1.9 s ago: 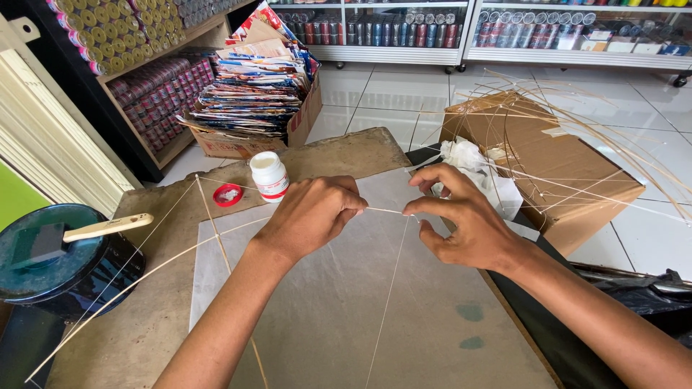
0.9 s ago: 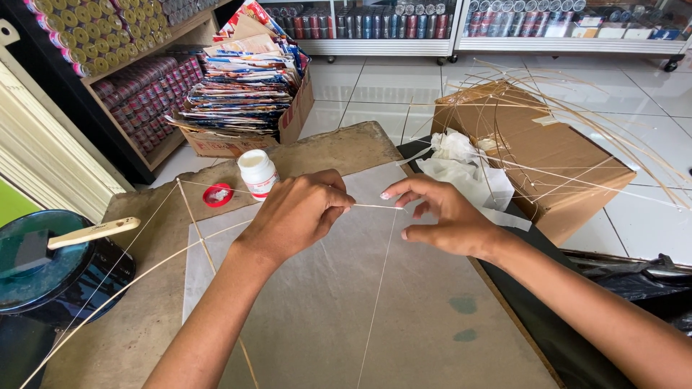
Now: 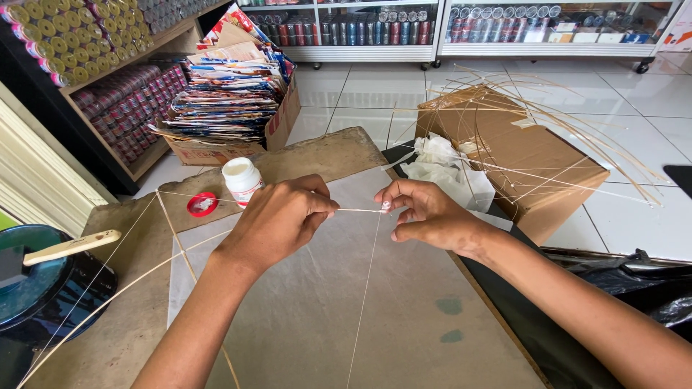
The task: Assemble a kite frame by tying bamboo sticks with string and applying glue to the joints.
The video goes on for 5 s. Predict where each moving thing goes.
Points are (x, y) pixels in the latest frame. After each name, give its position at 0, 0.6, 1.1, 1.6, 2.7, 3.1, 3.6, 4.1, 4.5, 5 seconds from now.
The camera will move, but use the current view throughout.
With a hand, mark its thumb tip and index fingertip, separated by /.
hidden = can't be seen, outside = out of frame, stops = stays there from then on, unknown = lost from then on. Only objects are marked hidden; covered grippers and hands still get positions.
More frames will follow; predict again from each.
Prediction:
bamboo and string kite frame: (197, 283) (195, 283) (193, 285) (190, 288) (222, 285) (232, 283) (252, 294) (259, 297) (267, 286) (275, 283)
left hand: (320, 211)/(322, 224) (321, 216)/(319, 230) (317, 214)/(313, 231) (312, 215)/(315, 230) (346, 217)/(343, 224) (353, 219)/(354, 222) (312, 222)/(318, 217) (319, 219)/(323, 221) (250, 236)/(260, 227) (233, 247)/(237, 242)
right hand: (395, 238)/(383, 213) (395, 235)/(358, 209) (401, 228)/(369, 218) (402, 223)/(373, 217) (379, 225)/(374, 196) (382, 223)/(376, 190) (389, 218)/(386, 183) (340, 223)/(326, 182) (356, 217)/(340, 179) (358, 219)/(341, 181)

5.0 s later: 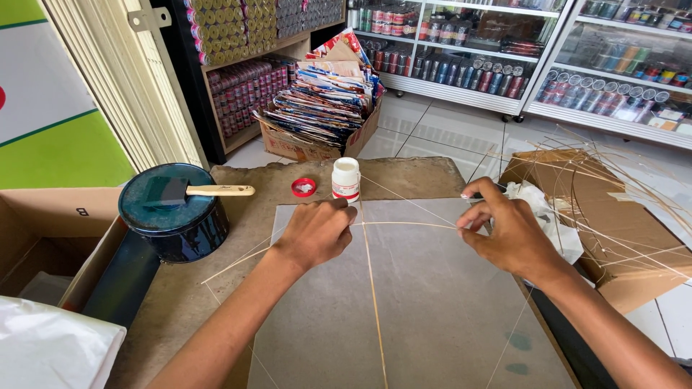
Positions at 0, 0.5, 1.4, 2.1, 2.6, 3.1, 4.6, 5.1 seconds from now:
bamboo and string kite frame: (371, 272) (378, 273) (410, 278) (440, 270) (450, 268) (454, 268) (468, 248) (471, 249)
left hand: (339, 230)/(342, 227) (349, 230)/(352, 227) (360, 227)/(367, 230) (322, 208)/(330, 192) (310, 207)/(319, 202) (313, 206)/(326, 201) (314, 203)/(319, 195) (311, 206)/(314, 191)
right hand: (467, 239)/(460, 200) (394, 232)/(383, 205) (381, 233)/(374, 198) (423, 227)/(411, 198) (437, 224)/(424, 196) (436, 226)/(420, 195) (345, 213)/(327, 203) (348, 210)/(322, 204)

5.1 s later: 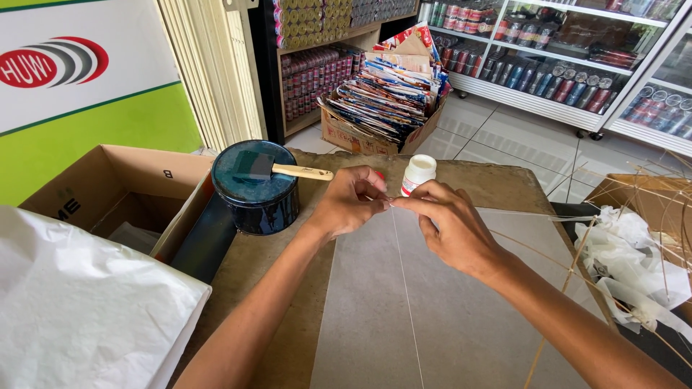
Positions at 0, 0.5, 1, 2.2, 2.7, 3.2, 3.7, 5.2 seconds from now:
left hand: (385, 205)/(388, 190) (388, 206)/(383, 191) (390, 205)/(378, 193) (386, 205)/(371, 194) (389, 207)/(372, 197) (384, 208)/(371, 194) (376, 211)/(371, 196) (380, 204)/(360, 190)
right hand: (423, 216)/(397, 206) (421, 217)/(395, 208) (422, 218)/(393, 206) (421, 217)/(394, 209) (422, 219)/(396, 210) (419, 218)/(392, 209) (420, 216)/(393, 205) (428, 219)/(418, 212)

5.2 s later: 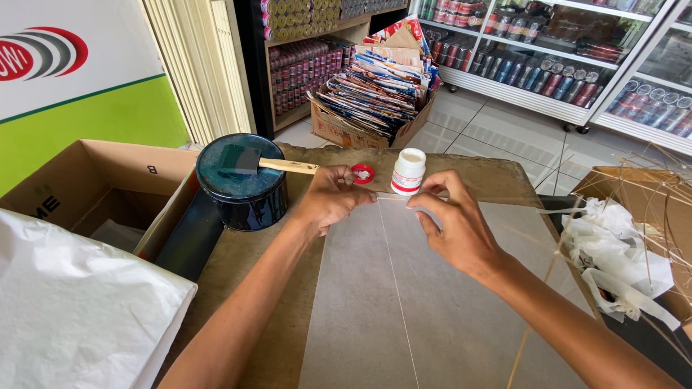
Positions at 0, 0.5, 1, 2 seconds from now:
right hand: (421, 214)/(411, 207) (414, 215)/(410, 205) (403, 225)/(384, 201) (427, 221)/(408, 202)

